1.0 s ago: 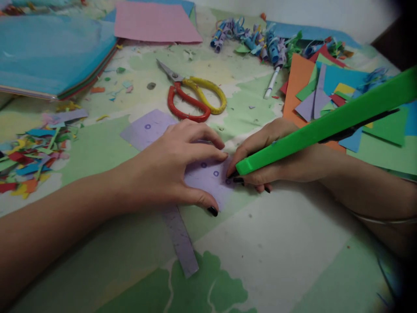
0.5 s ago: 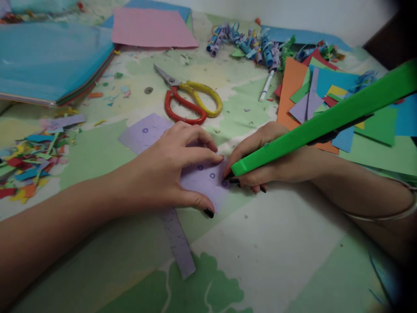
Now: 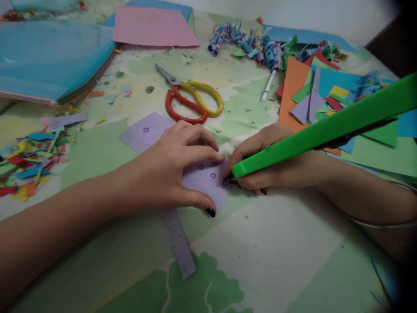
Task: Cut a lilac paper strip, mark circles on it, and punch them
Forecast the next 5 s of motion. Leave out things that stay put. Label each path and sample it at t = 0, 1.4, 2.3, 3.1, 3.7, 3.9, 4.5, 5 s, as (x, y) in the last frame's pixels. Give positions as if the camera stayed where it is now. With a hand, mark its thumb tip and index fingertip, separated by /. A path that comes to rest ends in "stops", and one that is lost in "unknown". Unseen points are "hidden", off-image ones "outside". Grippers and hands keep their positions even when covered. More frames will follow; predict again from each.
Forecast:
wide lilac paper strip with circles: (185, 169) (178, 172) (178, 176) stops
green craft knife: (323, 133) (322, 139) (317, 138) (326, 142) (320, 139) (320, 139) (319, 142) (321, 133)
narrow lilac paper offcut: (178, 242) (178, 257) (182, 259) (183, 265) stops
left hand: (218, 209)/(224, 166) (214, 207)/(223, 167) (212, 195)/(212, 171) stops

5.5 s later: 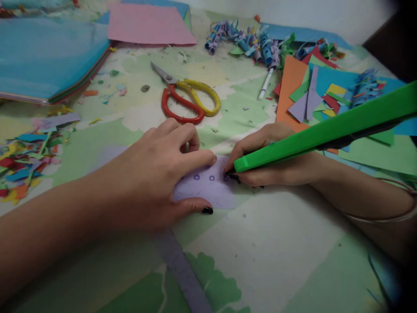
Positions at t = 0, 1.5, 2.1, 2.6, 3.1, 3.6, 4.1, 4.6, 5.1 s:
wide lilac paper strip with circles: (173, 178) (186, 199) (189, 200) (192, 206) (203, 210) stops
green craft knife: (324, 135) (324, 131) (327, 134) (325, 128) (316, 132) (314, 136) (318, 128) (313, 134) (312, 133)
narrow lilac paper offcut: (182, 270) (217, 271) (221, 274) (231, 272) (245, 265) stops
left hand: (210, 197)/(207, 174) (203, 201)/(213, 176) (204, 201)/(210, 179) (208, 202)/(212, 179) (213, 200)/(212, 177) (216, 205)/(215, 178) (215, 204)/(214, 179) (217, 208)/(215, 175) (216, 207)/(216, 173)
right hand: (240, 176)/(232, 177) (241, 171)/(232, 171) (240, 172)/(233, 172) (243, 168)/(234, 168) (239, 169)/(234, 171) (238, 170)/(233, 170) (240, 169)/(239, 173) (237, 172)/(234, 171) (239, 170)/(236, 171)

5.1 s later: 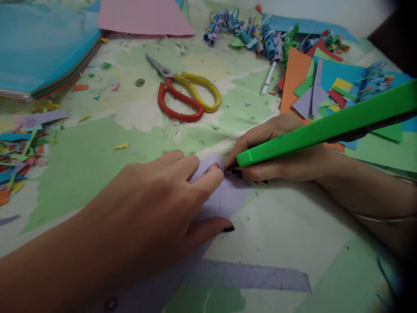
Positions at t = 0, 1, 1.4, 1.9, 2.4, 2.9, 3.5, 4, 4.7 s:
wide lilac paper strip with circles: (202, 213) (202, 213) (202, 214) (203, 213) (202, 214) (196, 265) (201, 268) (213, 258) (214, 255)
green craft knife: (324, 130) (323, 130) (322, 129) (320, 128) (320, 127) (323, 138) (331, 137) (332, 127) (333, 135)
narrow lilac paper offcut: (251, 276) (251, 276) (251, 276) (251, 276) (251, 276) (261, 274) (268, 270) (273, 266) (272, 267)
left hand: (217, 210)/(217, 174) (220, 211)/(219, 175) (218, 209)/(217, 175) (217, 207)/(216, 176) (216, 207)/(214, 176) (225, 214)/(215, 176) (233, 217)/(214, 175) (225, 211)/(226, 182) (222, 210)/(226, 179)

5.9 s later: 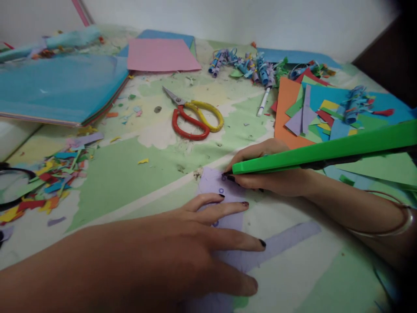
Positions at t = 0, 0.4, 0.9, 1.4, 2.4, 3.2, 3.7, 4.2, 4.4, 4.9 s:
wide lilac paper strip with circles: hidden (236, 241) (227, 229) stops
green craft knife: (319, 155) (312, 143) (304, 142) (306, 146) (307, 145) (311, 151) (309, 149) (308, 151) (307, 152) (312, 160)
right hand: (235, 180)/(230, 177) (237, 176)/(229, 175) (238, 177)/(233, 179) (238, 176)/(235, 180) (239, 175)/(237, 178) (235, 174)/(241, 178) stops

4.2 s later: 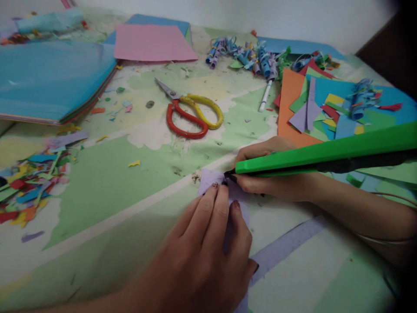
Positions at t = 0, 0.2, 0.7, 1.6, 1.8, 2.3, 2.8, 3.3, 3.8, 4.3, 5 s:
wide lilac paper strip with circles: (227, 241) (227, 241) (228, 242) (228, 242) (229, 242) (229, 240) (220, 261) (222, 290) hidden hidden (287, 58)
green craft knife: (324, 155) (323, 155) (328, 165) (326, 167) (325, 166) (320, 169) (351, 149) (266, 192) (300, 260) stops
left hand: (251, 255)/(241, 211) (251, 255)/(241, 210) (251, 255)/(240, 210) (253, 257)/(242, 211) (253, 257)/(241, 211) (251, 257)/(241, 212) (235, 213)/(229, 183) (216, 191)/(211, 184) unknown
right hand: (240, 178)/(241, 181) (240, 177)/(242, 181) (233, 177)/(244, 182) (234, 178)/(247, 185) (236, 177)/(248, 185) (232, 177)/(246, 185) (247, 146)/(255, 159) (255, 149)/(236, 139) (304, 132)/(272, 133) unknown

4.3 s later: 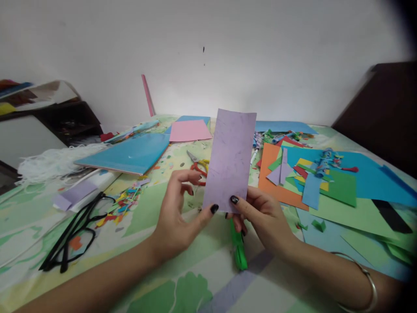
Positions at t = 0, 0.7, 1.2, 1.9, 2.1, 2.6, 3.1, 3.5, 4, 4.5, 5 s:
wide lilac paper strip with circles: (231, 162) (225, 166) (224, 165) (224, 171) (234, 172) (233, 175) (232, 164) (218, 149) (215, 142) (187, 153) (184, 156)
left hand: (213, 205)/(209, 182) (223, 212)/(225, 219) (222, 213)/(229, 212) (219, 207)/(222, 207) (223, 214)/(225, 215) (225, 218)/(225, 222) (225, 215)/(227, 216) (225, 216)/(229, 205) (223, 215)/(229, 205) (219, 215)/(219, 225) (220, 217)/(216, 222)
right hand: (233, 197)/(232, 207) (228, 203)/(230, 213) (228, 205)/(230, 216) (233, 201)/(226, 202) (234, 209)/(225, 213) (235, 217)/(228, 216) (233, 209)/(231, 212) (230, 206)/(230, 208) (233, 208)/(232, 211) (227, 214)/(226, 217) (227, 215)/(227, 221)

